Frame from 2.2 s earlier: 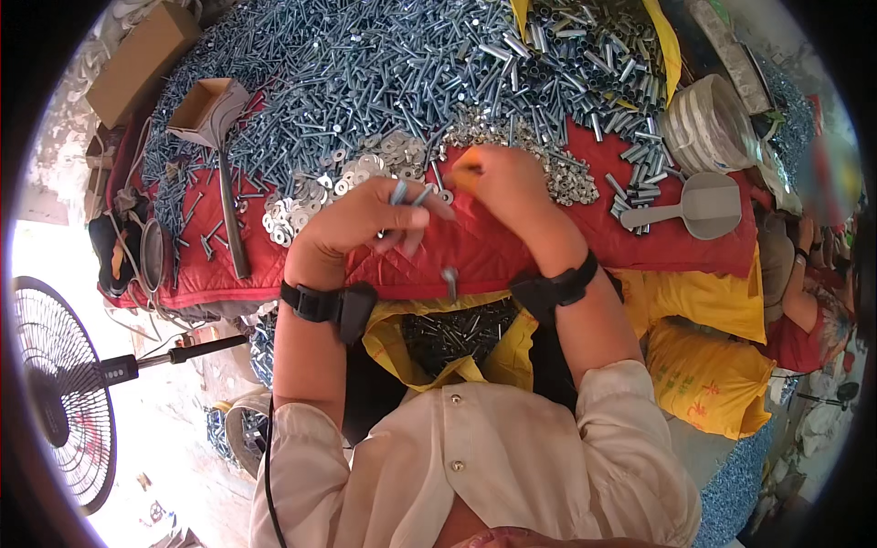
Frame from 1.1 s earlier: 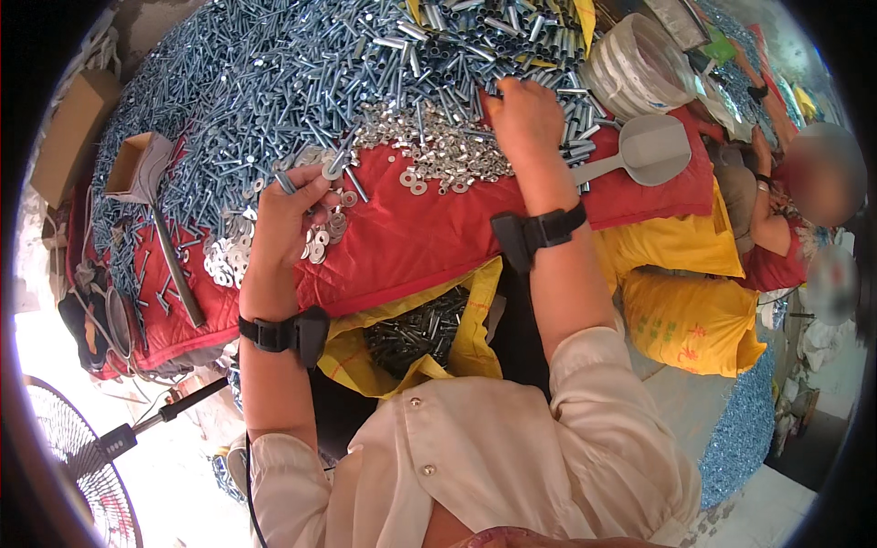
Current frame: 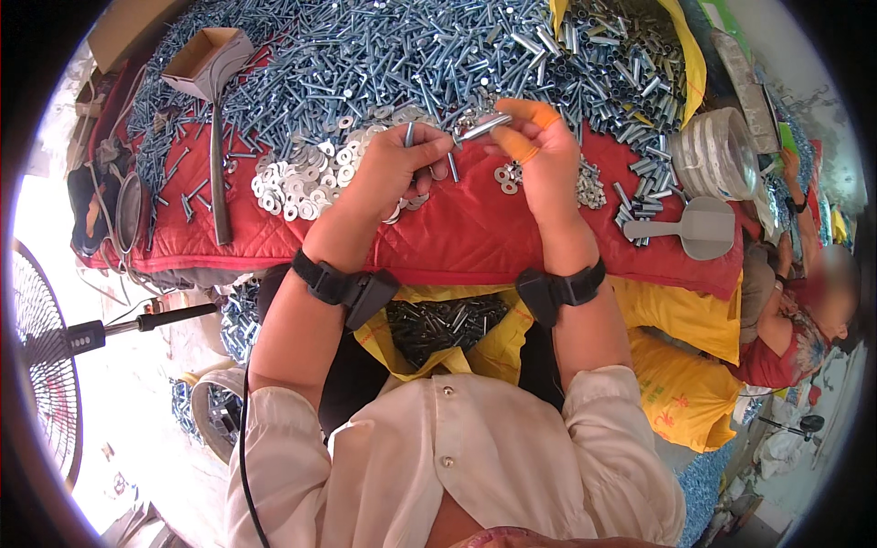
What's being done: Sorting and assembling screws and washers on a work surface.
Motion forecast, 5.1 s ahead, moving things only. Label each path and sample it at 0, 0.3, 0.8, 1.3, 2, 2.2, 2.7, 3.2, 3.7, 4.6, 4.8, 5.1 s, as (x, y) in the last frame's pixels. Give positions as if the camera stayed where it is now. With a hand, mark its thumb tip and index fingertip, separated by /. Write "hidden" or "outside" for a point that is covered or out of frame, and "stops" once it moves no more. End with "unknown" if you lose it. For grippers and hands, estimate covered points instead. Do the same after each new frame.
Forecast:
bunch of blue steel bolts: (410, 136) (421, 139) (395, 126) (413, 134) (407, 125) (402, 125) (421, 151) (429, 167) (433, 136) (438, 147) (435, 142) (426, 135)
silver metal sleeve: (481, 129) (460, 139) (432, 119) (457, 139) (450, 125) (442, 127) hidden hidden hidden hidden hidden hidden
left hand: (444, 138)/(447, 148) (449, 148)/(453, 157) (421, 122)/(430, 134) (441, 142)/(443, 146) (434, 131)/(442, 138) (433, 126)/(444, 133) (446, 160)/(458, 161) (453, 189)/(455, 188) (434, 151)/(443, 148) (453, 160)/(452, 164) (451, 154)/(450, 156) (438, 148)/(438, 152)
right hand: (500, 128)/(502, 107) (464, 143)/(466, 131) (469, 144)/(469, 131) (474, 139)/(474, 119) (524, 107)/(474, 115) (557, 108)/(498, 125) (501, 171)/(502, 162) (459, 155)/(453, 143) (616, 187)/(626, 183) (504, 153)/(502, 129) (500, 150)/(498, 126) (508, 143)/(502, 124)

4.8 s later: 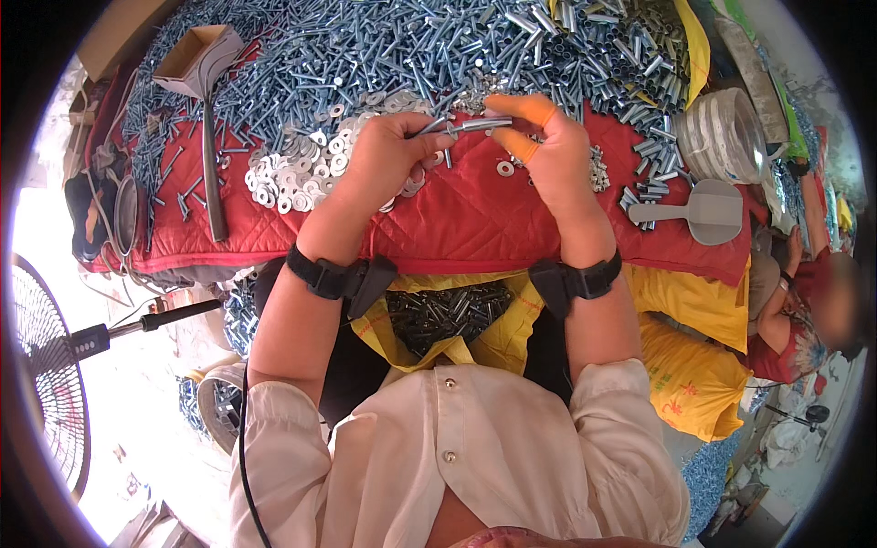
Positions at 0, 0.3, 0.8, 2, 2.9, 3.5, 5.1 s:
silver metal sleeve: (484, 125) (493, 117) (489, 111) (457, 118) (467, 131) (466, 128) hidden
left hand: (447, 139)/(447, 141) (434, 133)/(434, 137) (444, 129)/(450, 143) (440, 123)/(445, 132) (452, 132)/(457, 139) (447, 130)/(450, 142) (437, 173)/(451, 184)
right hand: (498, 133)/(494, 107) (506, 125)/(499, 106) (497, 113)/(495, 89) (491, 120)/(485, 106) (483, 132)/(484, 112) (486, 126)/(486, 114) (467, 173)/(469, 164)

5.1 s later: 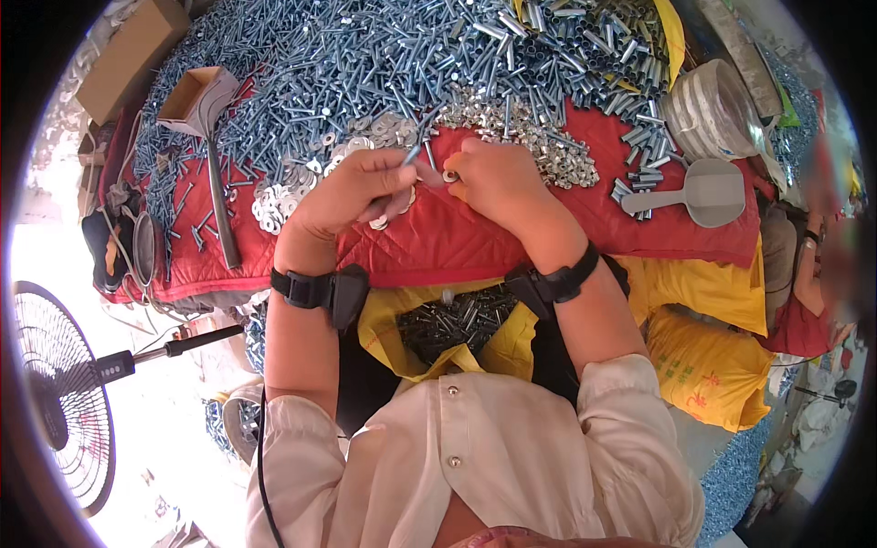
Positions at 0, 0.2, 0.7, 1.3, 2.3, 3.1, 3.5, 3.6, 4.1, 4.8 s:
yellow sack of assembled bolts: (449, 330) (449, 330) (449, 330) (449, 330) (452, 322) (449, 320) (448, 304) (450, 305) (442, 311) (451, 312)
bunch of blue steel bolts: (410, 159) (404, 149) (423, 146) (425, 153) (390, 264) (363, 244) (356, 240) (347, 246) (308, 232) (273, 118)
left hand: (416, 185)/(434, 194) (408, 165)/(422, 172) (427, 160)/(429, 175) (422, 158)/(430, 149) (387, 279)/(404, 273) (364, 257)/(374, 248) (354, 253)/(363, 238) (349, 258)/(361, 244) (324, 247)/(340, 225) (276, 127)/(293, 115)
right hand: (453, 182)/(454, 173) (441, 153)/(444, 147) (446, 150)/(441, 136) (464, 163)/(461, 143) (430, 300)/(431, 260) (495, 388)/(501, 367) (502, 378)/(503, 352) (506, 377)/(507, 352) (525, 354)/(526, 323) (521, 192)/(516, 172)

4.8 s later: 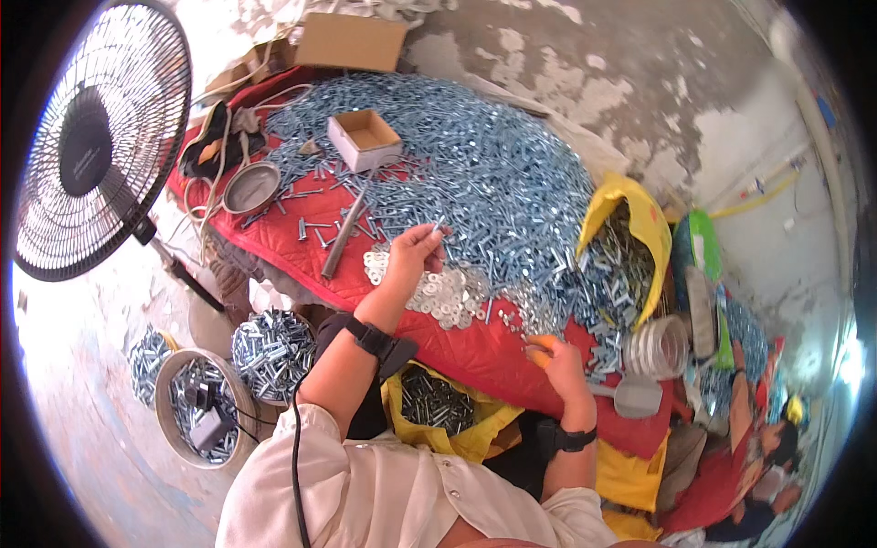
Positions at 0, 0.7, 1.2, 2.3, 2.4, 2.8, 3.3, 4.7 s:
metal hand rake: (345, 233) (386, 204) (595, 305) (617, 319) (624, 315) (631, 254) (628, 256) (611, 334)
bunch of blue steel bolts: (436, 226) (376, 224) (395, 230) (436, 259) (436, 260) (434, 267) (436, 275) (463, 303)
left hand: (436, 234)/(445, 234) (385, 221)/(395, 223) (395, 230)/(403, 232) (436, 262)/(443, 264) (436, 263)/(444, 265) (434, 273)/(440, 275) (439, 279)/(441, 281) (461, 307)/(465, 313)
right hand: (531, 352)/(531, 341) (381, 245)/(394, 232) (564, 336)/(572, 328) (604, 334)/(606, 339) (608, 330)/(612, 335) (622, 269)/(632, 264) (625, 281)/(634, 271) (527, 322)/(524, 312)

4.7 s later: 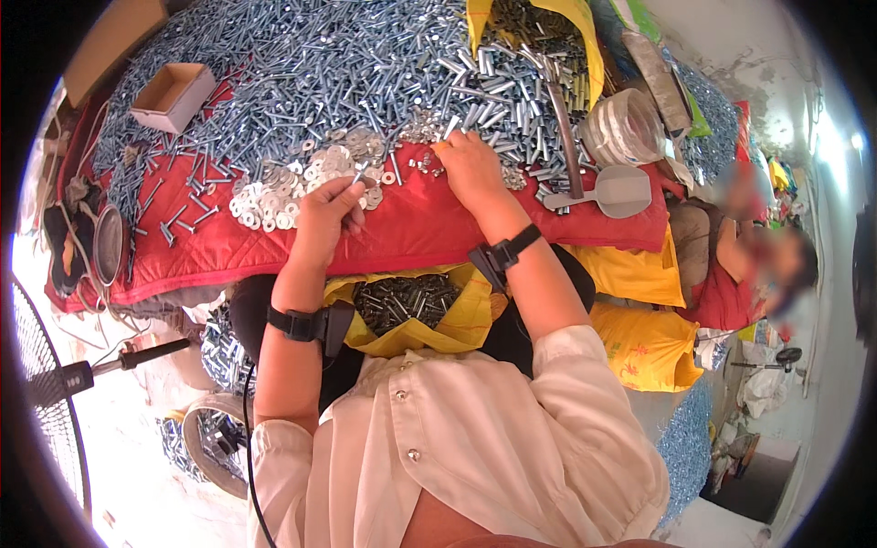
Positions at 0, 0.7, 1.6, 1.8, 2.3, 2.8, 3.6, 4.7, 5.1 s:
bunch of blue steel bolts: (356, 179) (391, 202) (369, 195) (371, 194) (394, 206) (408, 224) (406, 222) hidden hidden
silver metal sleeve: hidden (426, 194) (372, 190) (374, 190) (399, 203) (413, 222) (411, 220) hidden hidden
pile of flat silver washers: (302, 181) (302, 181) (302, 181) (302, 181) (302, 181) (302, 181) (302, 181) (333, 184) (340, 183)
left hand: (355, 187)/(367, 189) (382, 210)/(388, 203) (370, 204)/(376, 200) (367, 200)/(372, 198) (389, 213)/(396, 214) (404, 230)/(409, 232) (400, 225)/(409, 226) (459, 204)/(452, 165) (346, 199)/(339, 161)
right hand: (450, 157)/(440, 147) (434, 188)/(427, 173) (414, 174)/(418, 164) (409, 167)/(417, 157) (412, 204)/(413, 191) (428, 222)/(427, 211) (482, 199)/(427, 202) (479, 231)/(464, 232) (472, 236)/(461, 235)

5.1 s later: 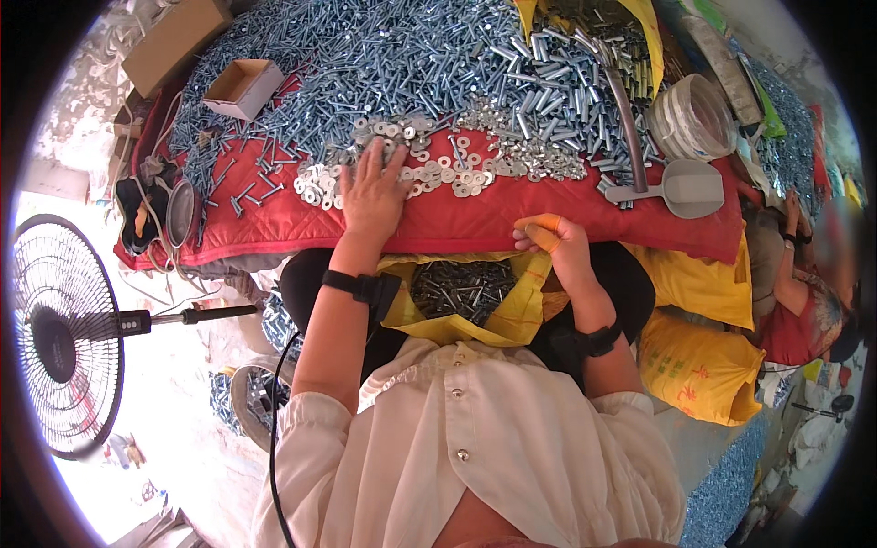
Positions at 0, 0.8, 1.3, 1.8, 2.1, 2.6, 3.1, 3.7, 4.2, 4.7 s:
pile of flat silver washers: (395, 164) (374, 166) (387, 163) (384, 157) stops
handful of blue steel bolts: hidden hidden hidden hidden hidden (384, 127) (419, 117) (427, 147) (367, 144) (389, 152)
left hand: (409, 183)/(403, 147) (507, 183)/(489, 145) (411, 159)/(404, 147) (412, 167)/(403, 157) (403, 165)/(393, 151) (393, 125)/(398, 126) (407, 120)/(420, 116) (417, 135)/(440, 151) (384, 147)/(379, 155) (403, 163)/(393, 158)
right hand: (529, 226)/(520, 224) (530, 235)/(520, 231) (529, 219)/(519, 217) (513, 202)/(505, 201) (515, 203)/(508, 203) (516, 202)/(507, 202) (505, 179)/(496, 174) (468, 153)/(471, 136) (472, 171)/(470, 158) (485, 143)/(480, 129)

